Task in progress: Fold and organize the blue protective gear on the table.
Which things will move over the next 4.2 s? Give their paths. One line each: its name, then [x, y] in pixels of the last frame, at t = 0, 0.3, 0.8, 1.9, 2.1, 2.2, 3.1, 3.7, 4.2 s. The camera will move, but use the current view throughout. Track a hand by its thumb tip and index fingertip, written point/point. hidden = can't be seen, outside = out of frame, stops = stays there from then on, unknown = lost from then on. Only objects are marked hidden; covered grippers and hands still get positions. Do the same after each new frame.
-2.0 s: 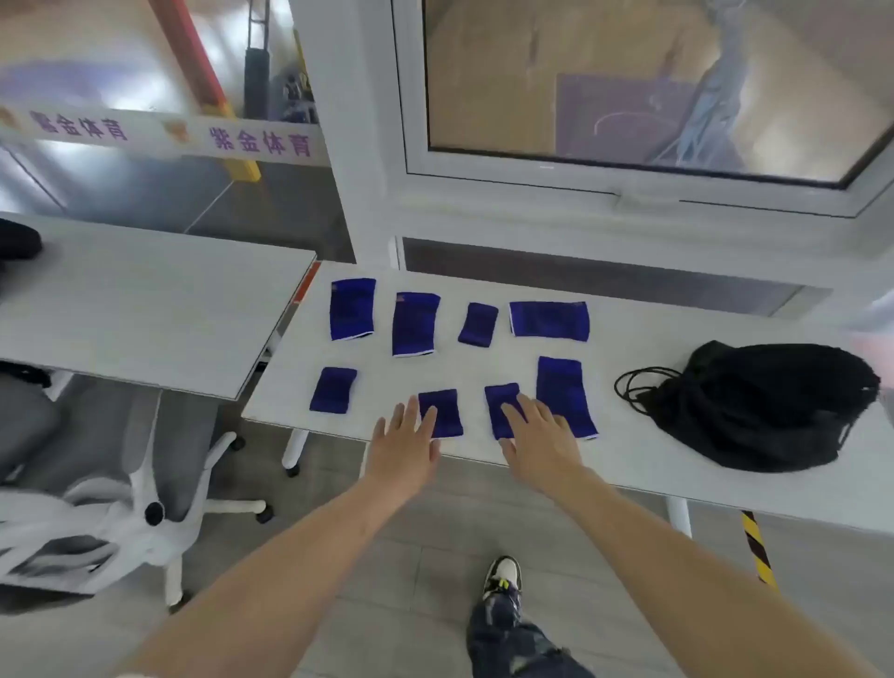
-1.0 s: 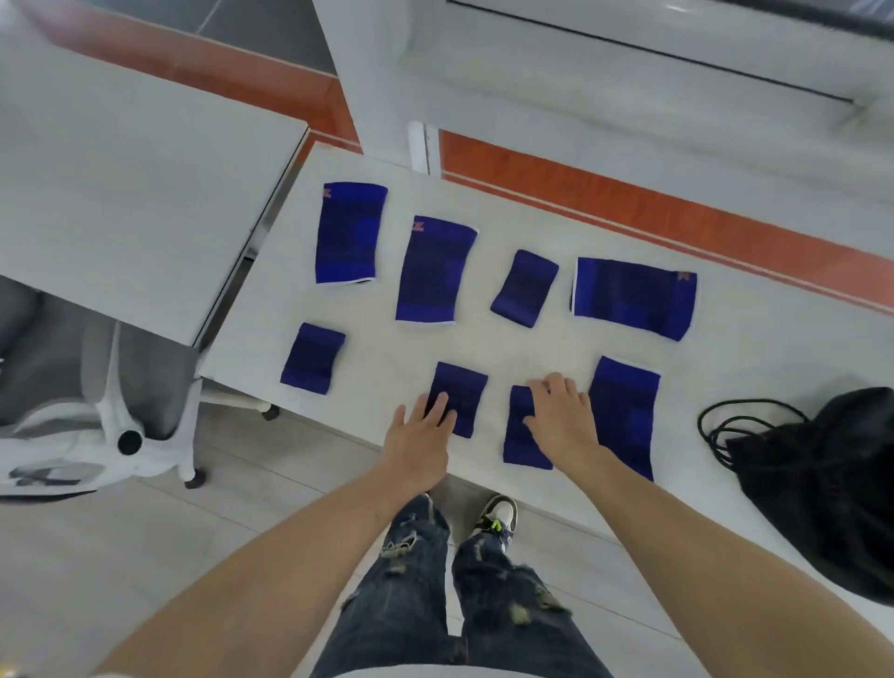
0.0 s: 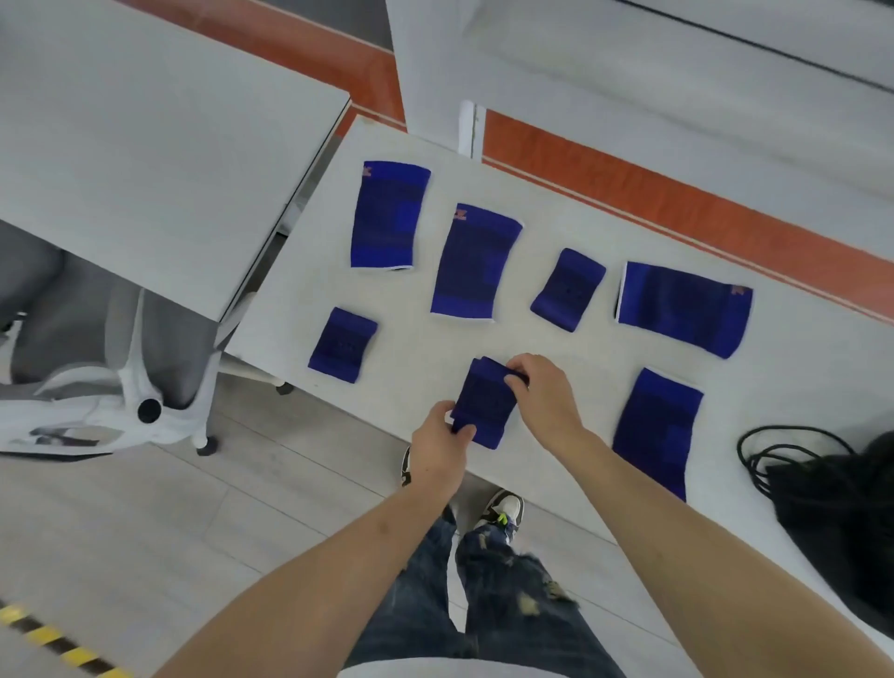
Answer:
small blue wristband: [487, 403] [487, 400] [485, 407] [505, 406] stops
small blue wristband: [478, 366] [478, 366] [484, 406] [504, 406] [503, 407] [502, 406] [505, 402] stops
left hand: [467, 425]/[458, 406] [462, 425]/[455, 416] [452, 435]/[462, 411] [483, 415]/[483, 393] [481, 401]/[483, 387] [480, 397]/[484, 384] [466, 430]/[492, 396] [465, 442]/[491, 398] [471, 411]/[500, 378]
right hand: [510, 375]/[506, 372] [509, 371]/[505, 363] [502, 390]/[506, 373] [518, 421]/[521, 405] [520, 415]/[524, 397] [520, 410]/[524, 398] [524, 416]/[530, 384] [522, 416]/[528, 383] [542, 396]/[546, 372]

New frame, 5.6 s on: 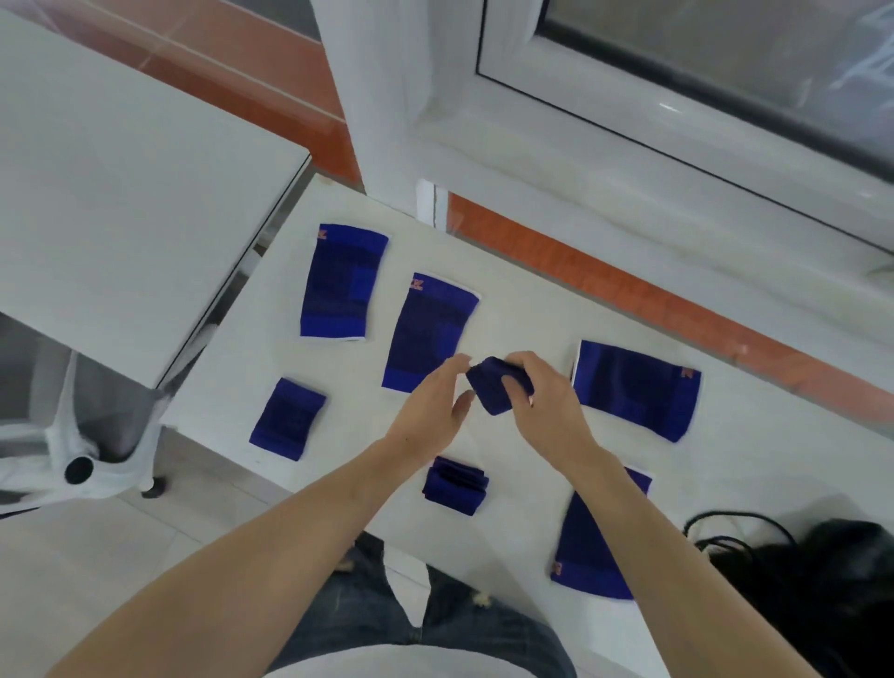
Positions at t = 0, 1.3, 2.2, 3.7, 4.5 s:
small blue wristband: [497, 383] [301, 420] [313, 409] [340, 418] [345, 422]
small blue wristband: [288, 418] hidden [307, 412] [337, 418] [343, 422]
left hand: [469, 390]/[469, 358] [250, 429]/[252, 425] [272, 416]/[275, 398] [281, 445]/[294, 414] [276, 471]/[295, 418]
right hand: [509, 377]/[501, 367] [300, 396]/[306, 386] [299, 414]/[294, 396] [329, 416]/[331, 409] [338, 430]/[342, 402]

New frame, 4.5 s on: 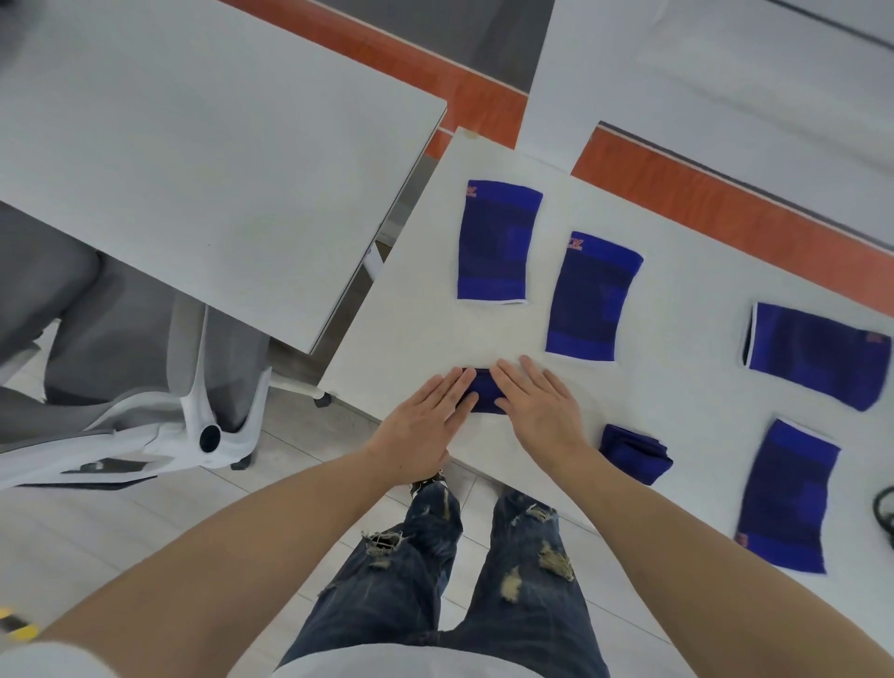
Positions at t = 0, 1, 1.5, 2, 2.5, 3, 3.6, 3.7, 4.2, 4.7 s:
large blue support sleeve: [789, 496] [789, 496] [789, 496] [777, 493] [806, 437] [698, 377] [625, 321] [616, 320] [594, 311] [611, 301]
left hand: [451, 437]/[467, 383] [488, 429]/[507, 385] [682, 475]/[699, 432] [699, 477]/[704, 440] [742, 446]/[717, 414] [681, 404]/[672, 371] [635, 303]/[644, 298] [626, 297]/[632, 283] [587, 289]/[597, 265] [599, 279]/[609, 253]
right hand: [504, 396]/[501, 368] [573, 408]/[564, 389] [762, 473]/[755, 456] [764, 502]/[759, 487] [857, 440]/[863, 442] [757, 366]/[760, 360] [663, 307]/[651, 289] [653, 302]/[638, 281] [650, 286]/[651, 277] [654, 279]/[649, 253]

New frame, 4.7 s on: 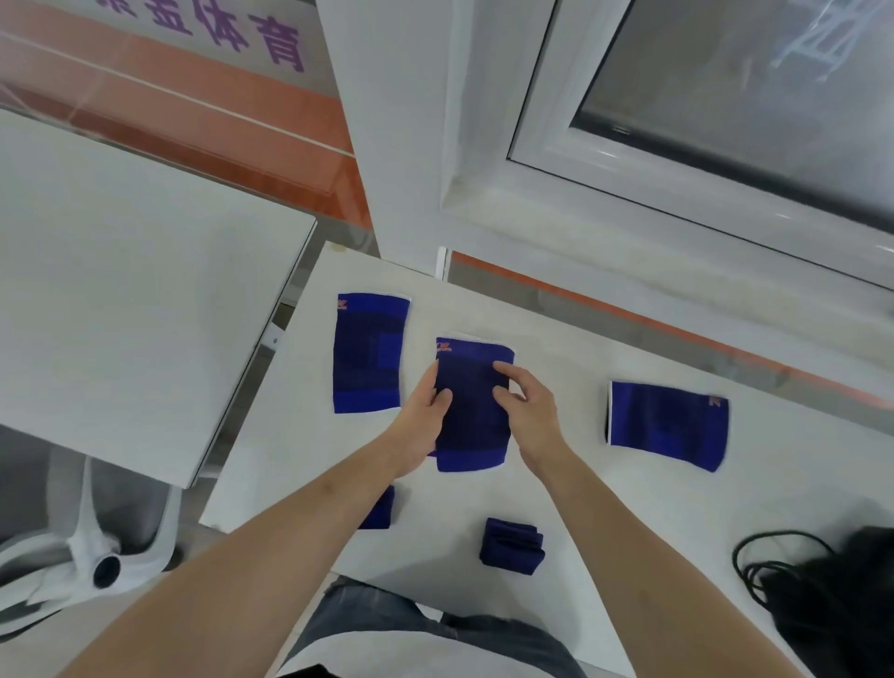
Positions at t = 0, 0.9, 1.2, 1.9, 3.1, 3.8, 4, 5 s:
large blue support sleeve: [472, 405] [464, 397] [465, 397] [491, 404] [494, 415] [495, 418] [497, 418] [483, 427]
left hand: [451, 394]/[460, 366] [432, 438]/[437, 396] [434, 434]/[435, 399] [476, 385]/[483, 383] [464, 422]/[458, 412] [488, 433]/[484, 387] [490, 432]/[484, 387] [553, 462]/[556, 438]
right hand: [501, 388]/[494, 364] [490, 399]/[492, 363] [489, 402]/[494, 367] [517, 388]/[530, 373] [522, 417]/[528, 424] [509, 424]/[519, 385] [510, 423]/[520, 385] [598, 475]/[600, 445]

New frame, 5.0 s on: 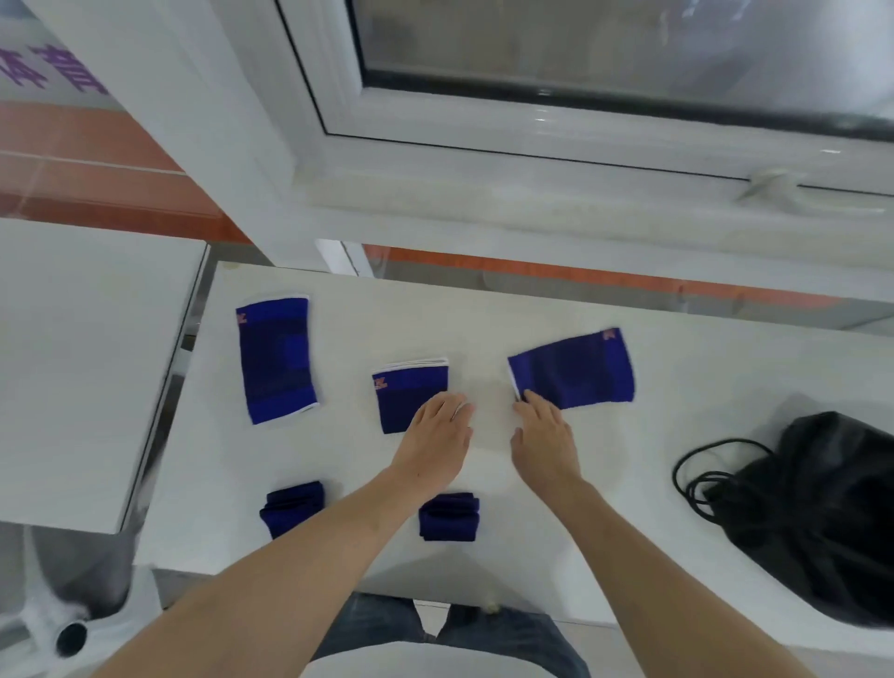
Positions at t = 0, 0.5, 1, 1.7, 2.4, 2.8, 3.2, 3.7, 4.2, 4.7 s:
large blue support sleeve: [573, 370] [565, 387] [554, 399] [370, 375] [260, 358] [270, 362] [270, 362] [259, 376] [266, 356] [247, 321]
large blue support sleeve: [277, 359] [277, 359] [277, 359] [277, 359] hidden hidden hidden [262, 374] [268, 356] [248, 320]
left hand: [466, 423]/[469, 401] [523, 409]/[513, 381] [512, 412]/[520, 393] [327, 411]/[333, 415] [234, 410]/[239, 402] [251, 414]/[248, 407] [254, 413]/[246, 414] [238, 354]/[231, 333] [234, 348]/[250, 342] [212, 338]/[209, 340]
right hand: [521, 427]/[521, 399] [606, 402]/[612, 382] [589, 405]/[593, 393] [417, 359]/[411, 352] [287, 296]/[278, 290] [286, 305]/[287, 293] [282, 311]/[285, 304] [269, 336]/[269, 328] [284, 317]/[283, 329] [281, 323]/[282, 332]

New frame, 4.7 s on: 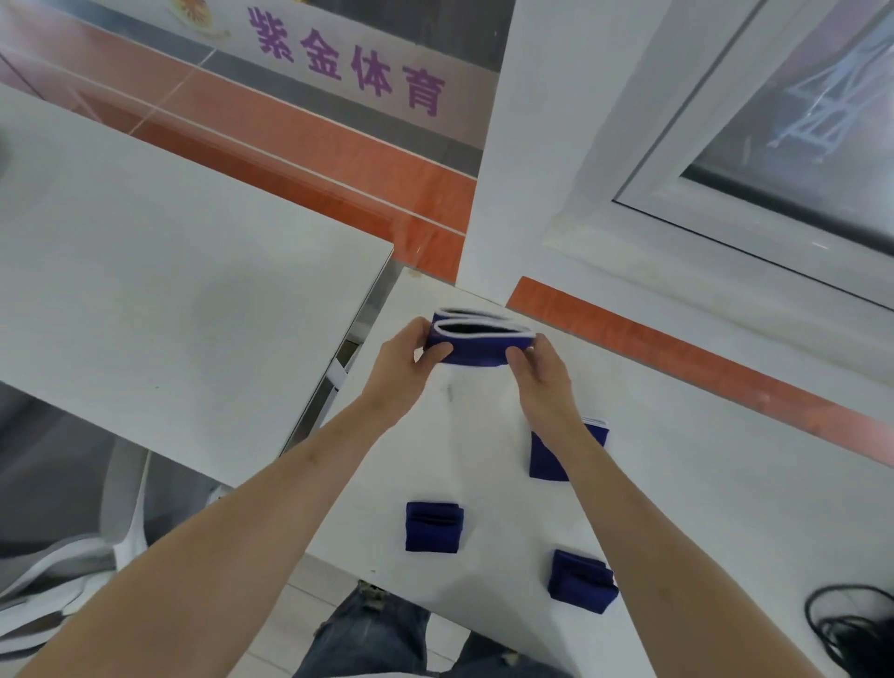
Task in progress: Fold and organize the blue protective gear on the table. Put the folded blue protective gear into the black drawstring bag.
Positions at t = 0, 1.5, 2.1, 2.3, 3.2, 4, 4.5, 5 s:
small blue wristband: [583, 580] [583, 580] [583, 580] [583, 580] [563, 572] [637, 637] outside outside
small blue wristband: [583, 580] [583, 580] [583, 580] [583, 580] [563, 572] [637, 637] outside outside
small blue wristband: [434, 527] [434, 527] [434, 527] [434, 527] [452, 543] [579, 599] outside outside
small blue wristband: [434, 527] [434, 527] [434, 527] [434, 527] [452, 543] [579, 599] outside outside
large blue support sleeve: [479, 340] [461, 409] [461, 407] [452, 403] stops
large blue support sleeve: [479, 340] [461, 407] [461, 407] hidden hidden hidden hidden hidden
left hand: [443, 346]/[439, 347] [450, 418]/[444, 379] [438, 424]/[440, 388] [434, 472]/[436, 448] [440, 569]/[442, 519] [578, 599]/[571, 546] outside outside
right hand: [512, 352]/[512, 361] [473, 417]/[483, 378] [485, 421]/[491, 383] [505, 460]/[507, 426] [581, 612]/[584, 564] [654, 662]/[668, 637] outside outside

